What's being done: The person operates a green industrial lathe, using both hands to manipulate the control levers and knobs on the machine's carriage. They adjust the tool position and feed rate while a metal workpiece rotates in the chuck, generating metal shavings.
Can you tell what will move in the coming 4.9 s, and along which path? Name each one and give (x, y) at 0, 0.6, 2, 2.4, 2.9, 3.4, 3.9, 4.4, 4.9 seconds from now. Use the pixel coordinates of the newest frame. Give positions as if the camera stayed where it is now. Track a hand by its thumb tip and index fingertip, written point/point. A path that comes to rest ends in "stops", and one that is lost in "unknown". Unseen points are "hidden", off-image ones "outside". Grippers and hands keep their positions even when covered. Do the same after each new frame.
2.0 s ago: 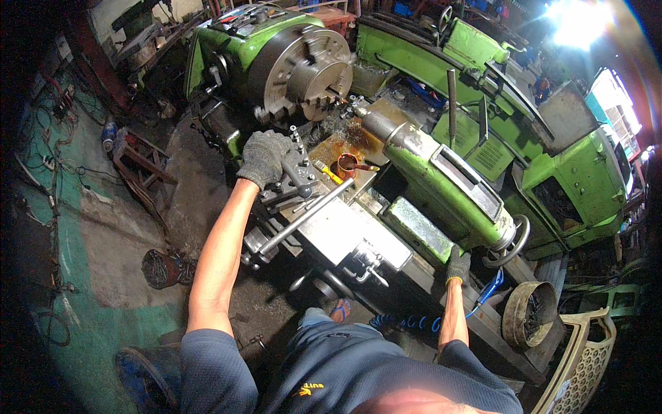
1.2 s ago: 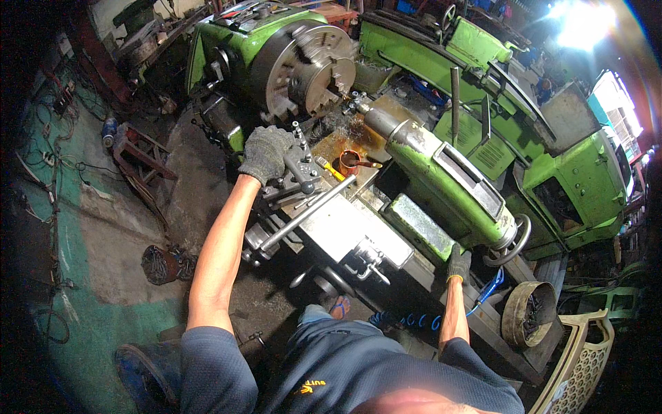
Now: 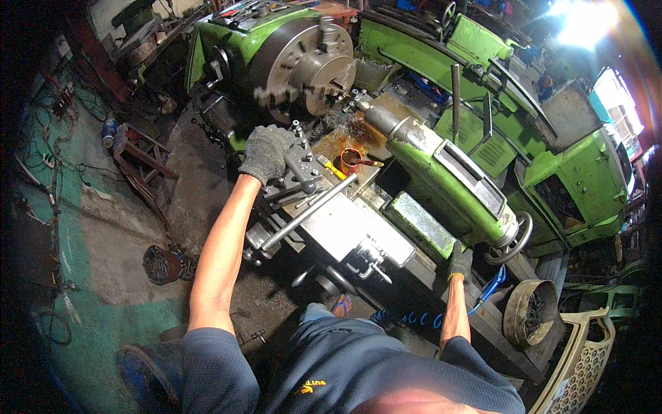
thin bent metal control lever: hidden hidden hidden hidden hidden (220, 162) (242, 154) stops
left hand: (287, 154)/(292, 143) (288, 153)/(292, 145) (296, 154)/(298, 145) (312, 164)/(312, 154) (238, 173)/(242, 161) (223, 174)/(228, 182) (242, 155)/(238, 159) stops
right hand: (457, 241)/(466, 250) (456, 240)/(465, 249) (457, 249)/(472, 251) (365, 224)/(379, 217) (354, 221)/(365, 211) (370, 220)/(377, 222) stops

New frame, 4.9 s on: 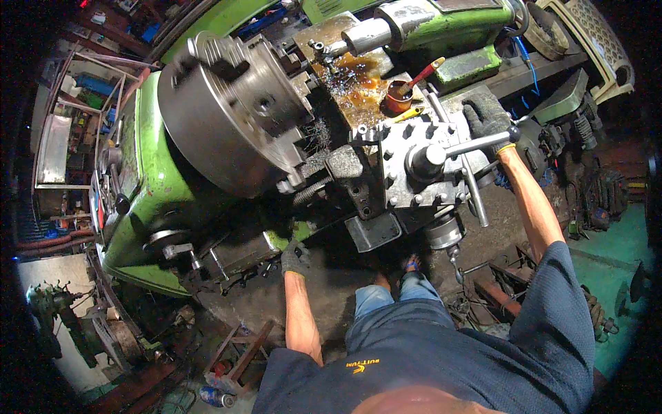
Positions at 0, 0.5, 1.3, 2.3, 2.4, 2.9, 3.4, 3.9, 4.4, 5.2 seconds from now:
thin bent metal control lever: (292, 237) (304, 242) (310, 242) (324, 255) stops
left hand: (294, 238)/(296, 245) (321, 254)/(320, 259) (328, 256)/(330, 262) (512, 126)/(500, 109) (494, 116)/(473, 116) (486, 111)/(461, 115) (482, 109)/(461, 121) stops
right hand: (469, 108)/(470, 101) (472, 108)/(473, 101) (473, 110)/(475, 103) (458, 107)/(460, 104) stops

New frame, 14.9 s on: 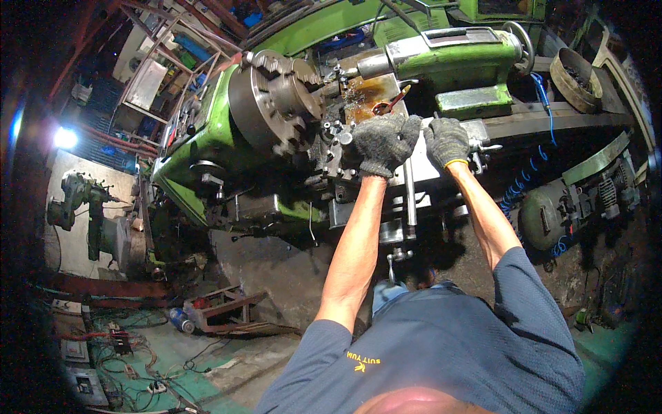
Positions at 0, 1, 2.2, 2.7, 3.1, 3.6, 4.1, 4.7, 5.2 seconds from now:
left hand: (415, 121)/(402, 126) (413, 121)/(401, 127) (415, 124)/(397, 130) (424, 133)/(402, 141) (419, 140)/(397, 148) (425, 155)/(406, 154) (426, 171)/(411, 165) (429, 174)/(416, 163) (423, 170)/(412, 156)
right hand: (429, 130)/(436, 129) (429, 130)/(435, 130) (428, 131)/(433, 130) (527, 59)/(536, 59) (521, 32)/(529, 37) (524, 33)/(533, 32) (538, 40)/(544, 37) (535, 37)/(543, 35) (530, 37)/(539, 38)

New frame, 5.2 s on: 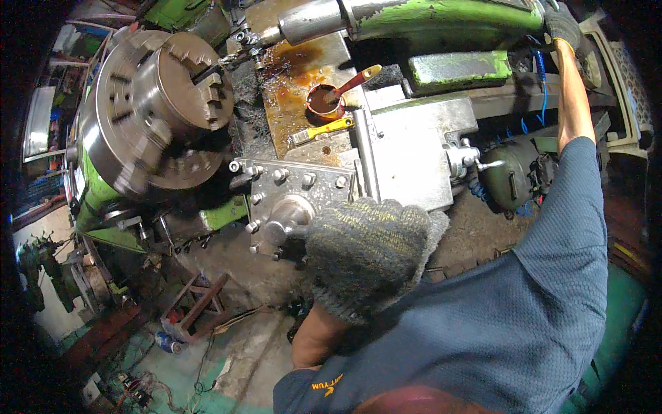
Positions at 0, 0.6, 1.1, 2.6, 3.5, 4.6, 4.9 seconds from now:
blue air blow gun with coiled hose: (540, 64) (540, 64) (540, 64) (545, 107) (330, 33) (278, 37) (283, 32)
left hand: (406, 241)/(391, 228) (399, 235)/(385, 217) (367, 200)/(350, 181) (344, 178)/(331, 185) (351, 160)/(334, 160) (338, 170)/(333, 166) (363, 167)/(353, 180)
right hand: (552, 7)/(561, 12) (554, 9)/(564, 13) (528, 56)/(527, 48) (538, 99)/(538, 99) (351, 60)/(351, 41) (296, 55)/(315, 47) (298, 54)/(313, 47)

